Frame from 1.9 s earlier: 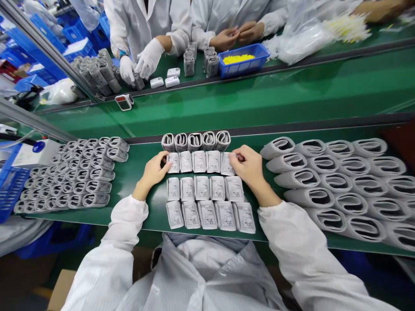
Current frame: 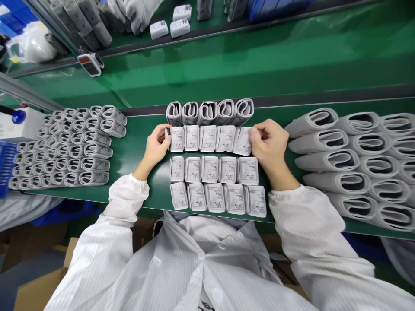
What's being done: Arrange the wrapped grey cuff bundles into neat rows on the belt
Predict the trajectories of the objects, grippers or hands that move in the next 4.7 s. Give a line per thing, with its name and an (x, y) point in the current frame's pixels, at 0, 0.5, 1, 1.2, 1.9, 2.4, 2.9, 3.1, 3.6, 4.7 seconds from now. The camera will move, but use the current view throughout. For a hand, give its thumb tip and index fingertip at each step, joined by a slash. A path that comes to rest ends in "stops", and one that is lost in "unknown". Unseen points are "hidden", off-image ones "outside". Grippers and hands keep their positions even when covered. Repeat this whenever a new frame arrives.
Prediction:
left hand: (173, 134)/(171, 129) (171, 132)/(170, 128) (167, 129)/(167, 126) (166, 129)/(167, 126) (169, 130)/(167, 126) (166, 129)/(167, 125) (164, 130)/(165, 125) (164, 131)/(165, 125) (167, 128)/(167, 126) (169, 129)/(170, 127)
right hand: (246, 126)/(251, 136) (246, 126)/(251, 136) (246, 127)/(250, 135) (246, 126)/(250, 135) (248, 125)/(251, 135) (248, 126)/(251, 134) (248, 126)/(250, 134) (249, 127)/(251, 134) (234, 128)/(232, 128) (182, 149)/(183, 146)

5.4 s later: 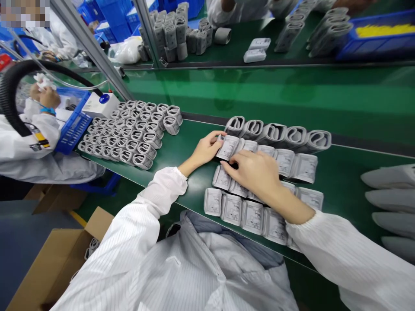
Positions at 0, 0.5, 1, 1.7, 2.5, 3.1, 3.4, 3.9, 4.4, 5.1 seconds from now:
left hand: (224, 139)/(225, 137) (224, 137)/(224, 135) (224, 134)/(222, 131) (220, 131)/(218, 129) (217, 128)/(216, 129) (222, 131)/(219, 129) stops
right hand: (223, 161)/(231, 167) (198, 196)/(200, 202) (323, 142)/(309, 146) (329, 151)/(317, 163) (336, 154)/(319, 163) (338, 152)/(323, 162) (342, 151)/(322, 162) stops

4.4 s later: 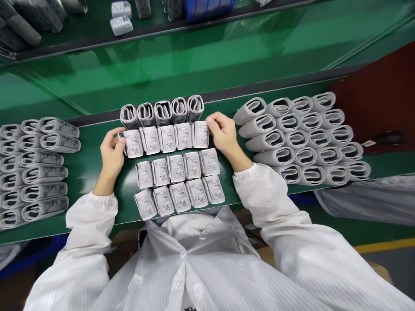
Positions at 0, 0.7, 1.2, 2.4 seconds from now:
row of five grey rolled cuffs: (167, 138) (167, 138) (167, 137) (164, 130)
left hand: (125, 134)/(124, 131) (126, 135)/(124, 131) (128, 136)/(124, 131) (140, 159)/(137, 161)
right hand: (208, 117)/(207, 127) (207, 119)/(206, 127) (206, 120)/(204, 129) (203, 132)/(213, 139)

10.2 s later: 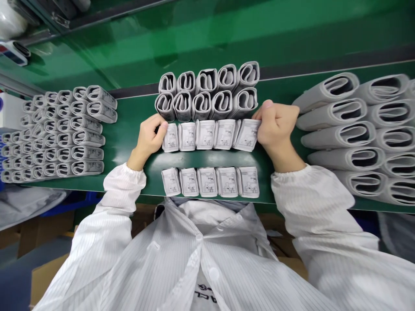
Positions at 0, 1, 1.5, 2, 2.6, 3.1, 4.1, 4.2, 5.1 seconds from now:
left hand: (167, 123)/(163, 132) (166, 120)/(163, 131) (166, 120)/(163, 130) (164, 120)/(162, 130) (166, 121)/(164, 129) (165, 121)/(163, 129) (165, 120)/(163, 130) (165, 120)/(163, 130) (158, 118)/(158, 127)
right hand: (263, 100)/(251, 126) (264, 99)/(255, 127) (249, 107)/(254, 128) (265, 106)/(256, 128) stops

